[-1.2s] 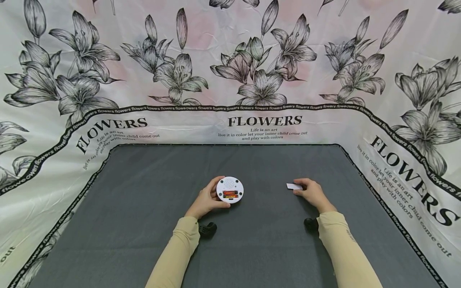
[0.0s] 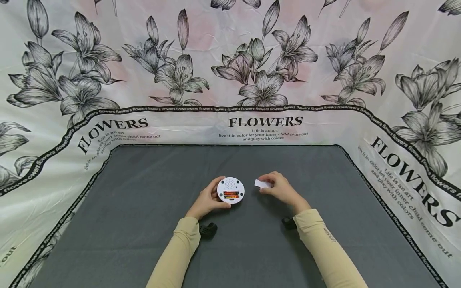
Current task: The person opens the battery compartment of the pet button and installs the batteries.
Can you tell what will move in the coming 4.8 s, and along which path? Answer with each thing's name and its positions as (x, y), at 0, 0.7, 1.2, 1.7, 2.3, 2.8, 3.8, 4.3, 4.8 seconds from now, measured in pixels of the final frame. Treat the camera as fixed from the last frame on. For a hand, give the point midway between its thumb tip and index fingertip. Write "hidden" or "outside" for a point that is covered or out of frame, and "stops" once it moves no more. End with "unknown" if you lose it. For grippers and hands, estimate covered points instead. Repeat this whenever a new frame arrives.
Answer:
round pink and white pet button: (230, 190) (230, 191) (231, 190) (230, 190) (231, 190) (231, 190) (231, 190) (233, 189) (239, 184)
small white battery cover: (263, 184) (234, 194) (231, 195) (231, 195) (231, 196) (230, 196) (231, 196) (233, 194) hidden
left hand: (231, 190) (231, 190) (232, 190) (231, 190) (232, 190) (231, 190) (230, 189) (232, 190) (235, 182)
right hand: (263, 185) (235, 195) (232, 197) (233, 197) (235, 195) (239, 186) (240, 189) (242, 187) (251, 178)

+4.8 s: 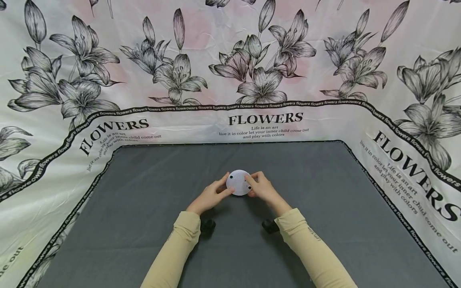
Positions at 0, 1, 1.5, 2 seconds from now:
left hand: (235, 180) (239, 180) (240, 186) (241, 189)
right hand: (251, 176) (249, 179) (250, 185) (251, 188)

